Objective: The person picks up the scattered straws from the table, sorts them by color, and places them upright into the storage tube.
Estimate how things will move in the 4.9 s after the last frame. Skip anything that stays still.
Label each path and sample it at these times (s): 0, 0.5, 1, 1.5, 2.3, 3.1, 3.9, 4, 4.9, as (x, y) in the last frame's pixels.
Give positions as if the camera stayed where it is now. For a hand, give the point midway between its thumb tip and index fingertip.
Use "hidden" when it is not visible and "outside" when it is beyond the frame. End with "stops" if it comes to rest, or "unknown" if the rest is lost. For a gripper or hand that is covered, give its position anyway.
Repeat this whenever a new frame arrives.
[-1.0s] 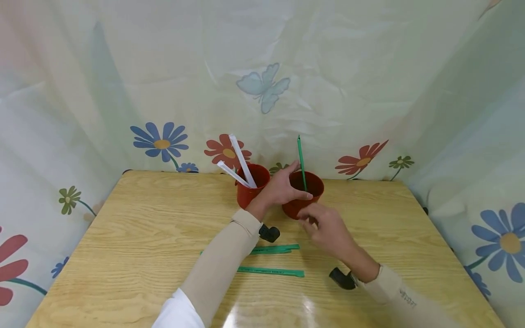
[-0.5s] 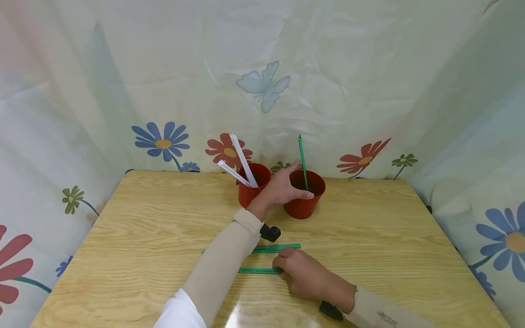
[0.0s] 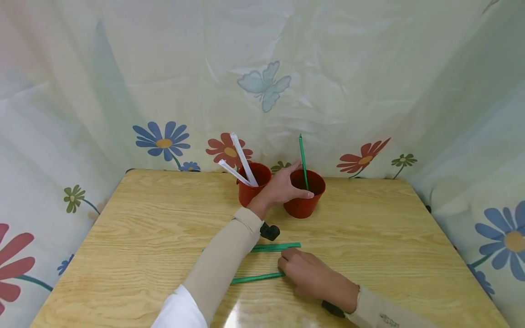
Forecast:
green wrapped straw: (256, 278) (286, 266) (316, 194) (323, 146) (302, 166) stops
green wrapped straw: (256, 247) (256, 247) (256, 247) (256, 247) (256, 247) (255, 246) (254, 254) (254, 254) (290, 235)
green wrapped straw: (253, 251) (253, 251) (253, 251) (253, 251) (253, 251) (253, 251) (249, 257) (249, 257) (266, 265)
right hand: (301, 276) (320, 269) (328, 217) (327, 174) (322, 178) (290, 251) (288, 257) (289, 257) (325, 239)

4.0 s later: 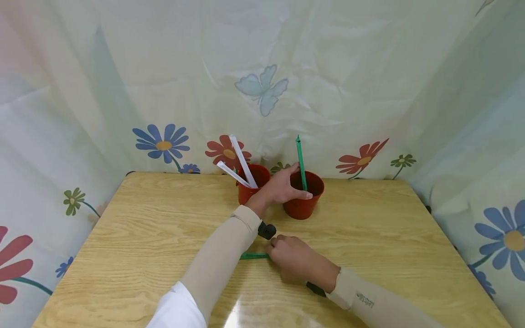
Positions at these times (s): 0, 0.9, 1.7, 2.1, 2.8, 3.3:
green wrapped straw: (253, 255) (289, 236) (325, 154) (307, 153) (311, 168) (311, 168)
green wrapped straw: (249, 258) (266, 266) (266, 266) (266, 266) (266, 266) (260, 270)
right hand: (289, 258) (325, 240) (328, 186) (321, 173) (299, 217) (289, 268)

